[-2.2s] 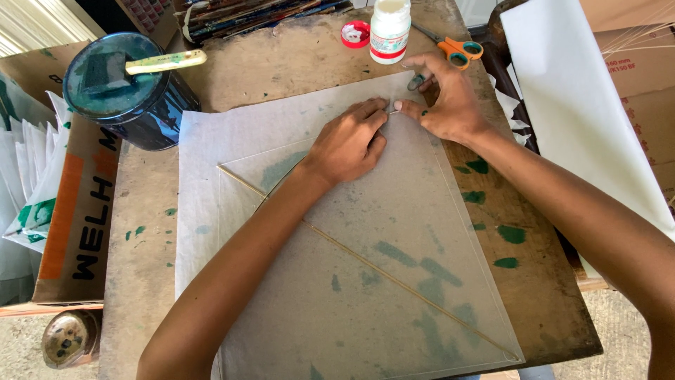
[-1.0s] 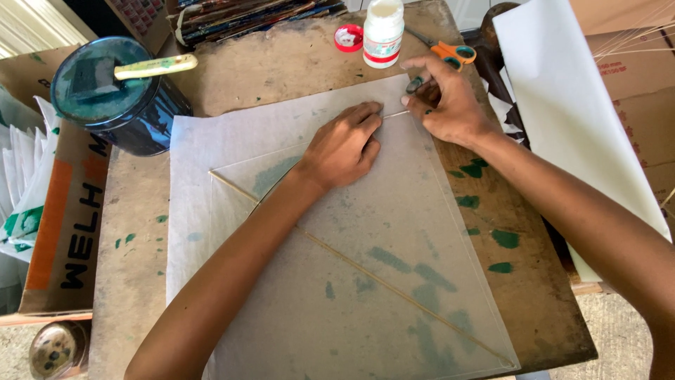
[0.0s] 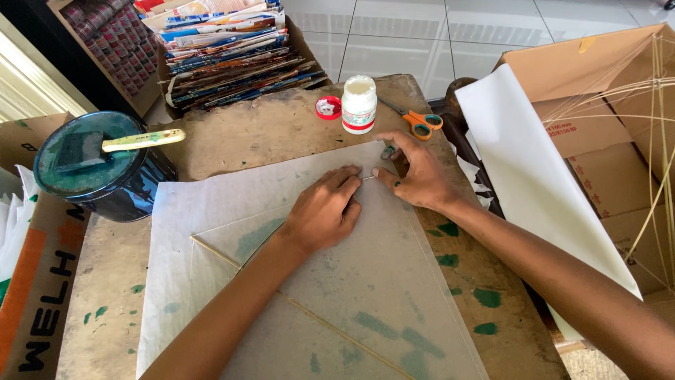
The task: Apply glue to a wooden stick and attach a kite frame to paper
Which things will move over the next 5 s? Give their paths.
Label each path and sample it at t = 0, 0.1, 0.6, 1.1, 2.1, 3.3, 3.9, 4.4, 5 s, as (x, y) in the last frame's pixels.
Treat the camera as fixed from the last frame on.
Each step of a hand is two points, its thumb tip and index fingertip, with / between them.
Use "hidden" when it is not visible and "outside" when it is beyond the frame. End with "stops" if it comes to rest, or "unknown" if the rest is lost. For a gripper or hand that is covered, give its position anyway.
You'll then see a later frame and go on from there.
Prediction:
translucent white paper sheet: (311, 290) (311, 290) (311, 290) (314, 331) (316, 340) (310, 350) (299, 346) (303, 342) (296, 345)
bamboo kite frame with string: (309, 313) (309, 312) (319, 303) (316, 304) (310, 316) (325, 311) (333, 306) stops
left hand: (354, 195)/(361, 183) (354, 196)/(360, 183) (335, 212)/(342, 183) (284, 236)/(280, 227) (343, 236)/(351, 231) (228, 246)/(224, 241) (180, 237)/(190, 233) (183, 237)/(183, 230) (183, 240)/(183, 232)
right hand: (372, 167)/(379, 132) (373, 169)/(377, 133) (375, 174)/(374, 135) (352, 186)/(340, 152) (344, 187)/(332, 164) (279, 212)/(271, 197) (220, 251)/(204, 244) (213, 256)/(199, 247) (211, 255)/(195, 249)

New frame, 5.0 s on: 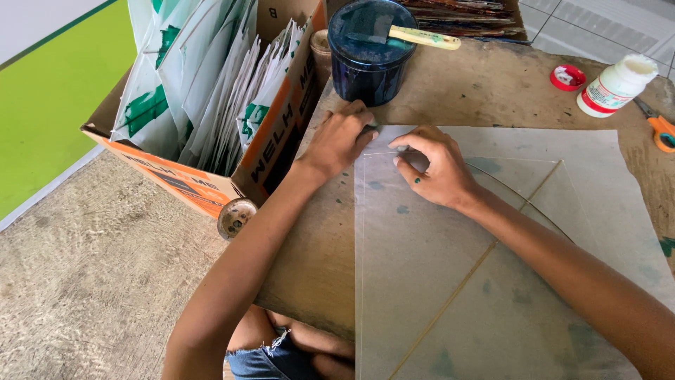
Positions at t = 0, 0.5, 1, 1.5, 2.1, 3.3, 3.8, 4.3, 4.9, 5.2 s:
left hand: (372, 136)/(372, 129) (377, 142)/(377, 134) (374, 143)/(376, 132) (377, 139)/(373, 135) (373, 127)/(371, 131) (371, 124)/(365, 126) (370, 121)/(368, 125) (369, 122)/(366, 123) stops
right hand: (399, 158)/(391, 145) (398, 160)/(388, 143) (399, 137)/(386, 101) (402, 139)/(392, 107) (403, 159)/(393, 146) (398, 169)/(389, 153) (398, 167)/(392, 150) (394, 173)/(386, 151) (382, 188)/(376, 160) (381, 189)/(371, 159)

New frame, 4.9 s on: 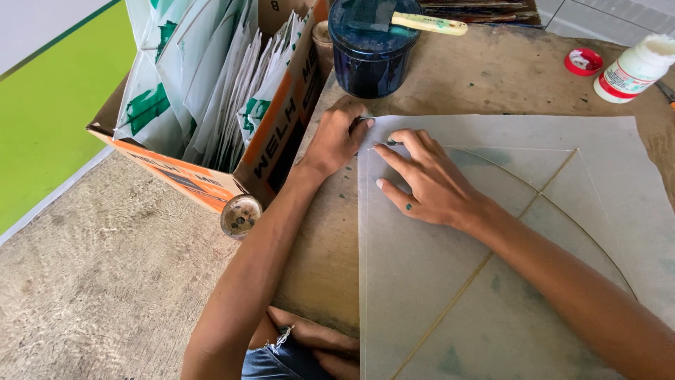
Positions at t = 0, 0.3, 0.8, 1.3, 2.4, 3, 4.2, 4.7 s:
left hand: (371, 119)/(369, 118) (370, 120)/(369, 117) (371, 120)/(369, 120) (371, 122)/(369, 123) (373, 121)/(369, 120) (370, 121)/(371, 106) (378, 145)/(375, 147) (378, 145)/(374, 146)
right hand: (384, 182)/(377, 154) (383, 183)/(373, 153) (380, 185)/(363, 146) (378, 189)/(360, 142) (388, 198)/(365, 144) (388, 201)/(364, 141) (394, 190)/(387, 119) (391, 193)/(383, 123)

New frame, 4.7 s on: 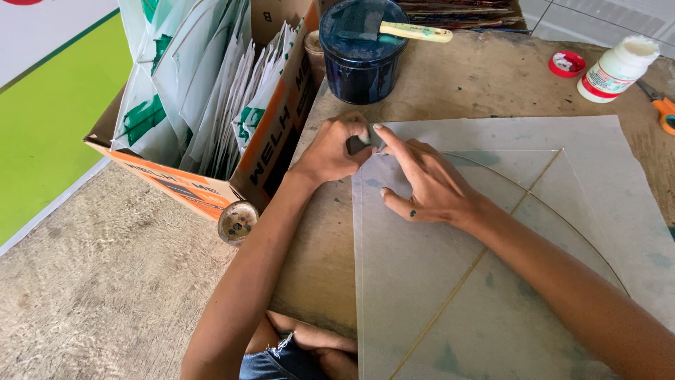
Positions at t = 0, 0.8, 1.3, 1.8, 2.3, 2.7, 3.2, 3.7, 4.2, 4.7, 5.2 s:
translucent white paper sheet: (498, 249) (508, 261) (500, 271) (491, 270) (461, 252) (454, 247) (444, 243) stops
bamboo kite frame with string: (489, 243) (495, 245) (480, 250) (475, 249) (449, 236) (443, 231) (435, 231) (440, 233) (442, 234) stops
left hand: (372, 146)/(368, 147) (377, 153)/(372, 151) (477, 183)/(480, 179) (476, 182)/(478, 179) (435, 170)/(436, 170) (426, 170)/(428, 168) (432, 175)/(431, 176) (431, 176)/(438, 180) (459, 191)/(465, 174) (456, 195)/(464, 186) (457, 189)/(474, 177)
right hand: (386, 192)/(376, 125) (458, 190)/(453, 131) (569, 188)/(583, 136) (588, 158)/(620, 122) (546, 126)/(568, 103) (520, 98)/(545, 81) (502, 100)/(528, 69) (488, 97)/(507, 67) (488, 99)/(504, 69) (489, 93)/(501, 68) (496, 98)/(510, 63)

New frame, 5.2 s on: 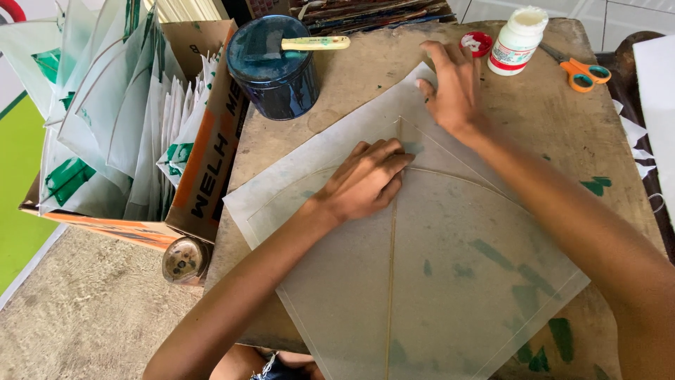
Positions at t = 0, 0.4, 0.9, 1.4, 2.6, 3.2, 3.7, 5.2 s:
translucent white paper sheet: (401, 232) (408, 226) stops
left hand: (397, 176)/(410, 162) (395, 164)/(380, 129) (388, 164)/(376, 129) (393, 180)/(377, 129) (396, 176)/(381, 129) (395, 177)/(381, 132) (394, 178)/(380, 131) (356, 159)/(361, 138)
right hand: (422, 83)/(424, 47) (400, 122)/(396, 95) (397, 147)/(393, 115) (398, 164)/(399, 115) (401, 167)/(410, 98) (395, 169)/(405, 92) (399, 171)/(412, 97) (462, 150)/(464, 121)

